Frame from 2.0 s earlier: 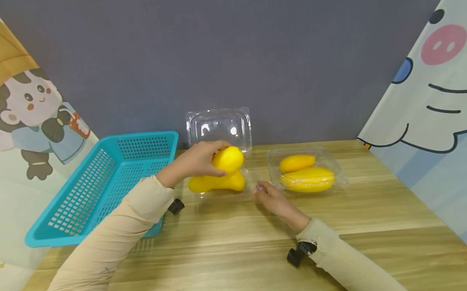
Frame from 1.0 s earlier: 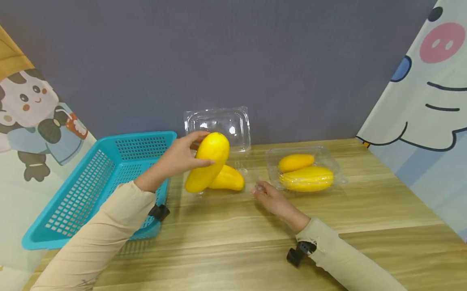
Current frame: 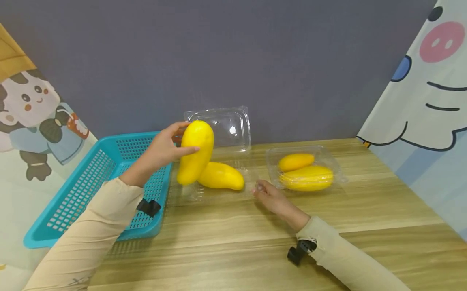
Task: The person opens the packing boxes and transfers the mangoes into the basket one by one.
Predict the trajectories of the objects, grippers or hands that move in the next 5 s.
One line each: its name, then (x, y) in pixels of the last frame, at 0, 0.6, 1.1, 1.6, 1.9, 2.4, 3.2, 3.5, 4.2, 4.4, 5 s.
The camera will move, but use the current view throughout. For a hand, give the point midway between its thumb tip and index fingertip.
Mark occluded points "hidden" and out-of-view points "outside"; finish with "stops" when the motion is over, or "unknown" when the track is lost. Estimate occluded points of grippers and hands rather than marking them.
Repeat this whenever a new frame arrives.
yellow mango: (196, 152) (185, 149) (178, 147) (167, 145) (162, 144) (156, 146) (154, 156) (155, 162) (153, 174) stops
left hand: (196, 135) (184, 131) (174, 128) (162, 126) (157, 125) (150, 128) (150, 140) (155, 145) (154, 158) (154, 158) (151, 160)

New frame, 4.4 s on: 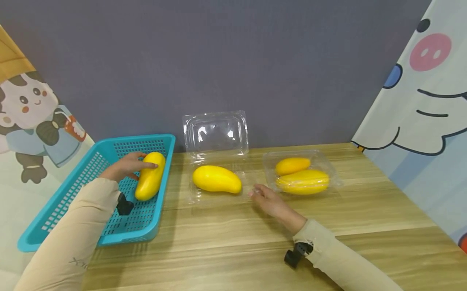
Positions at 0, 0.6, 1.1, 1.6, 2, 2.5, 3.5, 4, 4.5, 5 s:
yellow mango: (150, 176) (150, 179) (148, 179) (143, 177) (139, 177) stops
left hand: (151, 161) (149, 163) (144, 163) (140, 163) (138, 163) (140, 158) (168, 149) (182, 149) (192, 146) (209, 147)

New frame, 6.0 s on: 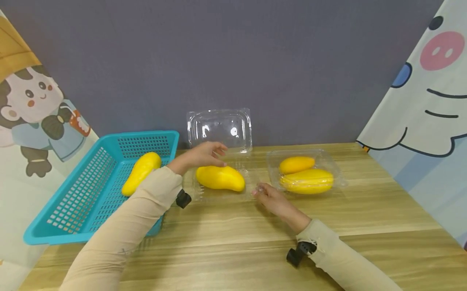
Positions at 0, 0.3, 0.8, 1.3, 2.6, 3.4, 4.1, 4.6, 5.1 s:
yellow mango: (220, 178) (220, 178) (220, 178) (220, 178) (222, 179) (223, 175) (222, 169) (219, 163) (217, 160)
left hand: (228, 158) (227, 161) (229, 167) (227, 174) (226, 178) (227, 174) (225, 168) (221, 163) (218, 158)

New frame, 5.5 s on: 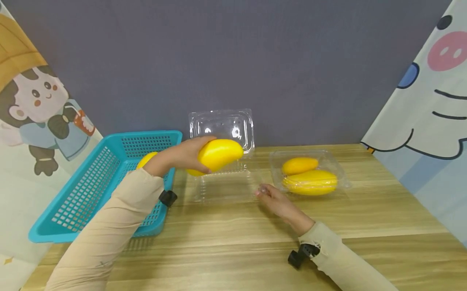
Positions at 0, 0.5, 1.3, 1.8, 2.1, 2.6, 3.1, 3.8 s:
yellow mango: (215, 156) (203, 146) (180, 137) (163, 140) (155, 140) (144, 139) (136, 142) (130, 152)
left hand: (215, 154) (202, 145) (179, 136) (163, 137) (155, 137) (142, 135) (134, 138) (127, 149)

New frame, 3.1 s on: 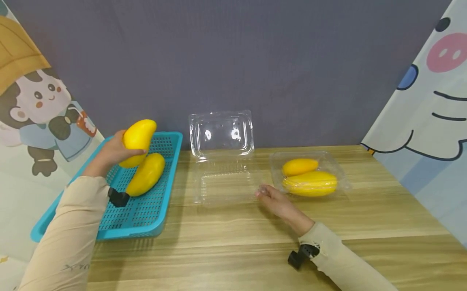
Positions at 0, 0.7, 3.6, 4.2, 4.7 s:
yellow mango: (136, 143) (131, 152) (128, 172) stops
left hand: (134, 139) (128, 150) (124, 158) (133, 147) (146, 142)
right hand: (262, 189) (262, 190) (262, 190) (263, 186) (264, 179)

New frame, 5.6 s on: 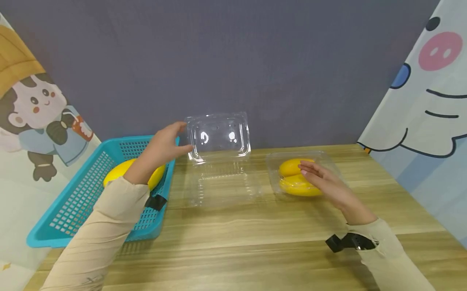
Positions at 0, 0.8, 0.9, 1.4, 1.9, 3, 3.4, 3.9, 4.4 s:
left hand: (191, 135) (244, 153) (247, 155) (259, 165) (273, 172) (293, 184) (294, 187) (293, 185) (297, 186)
right hand: (305, 167) (334, 163) (337, 163) (349, 167) (344, 176) (340, 180) stops

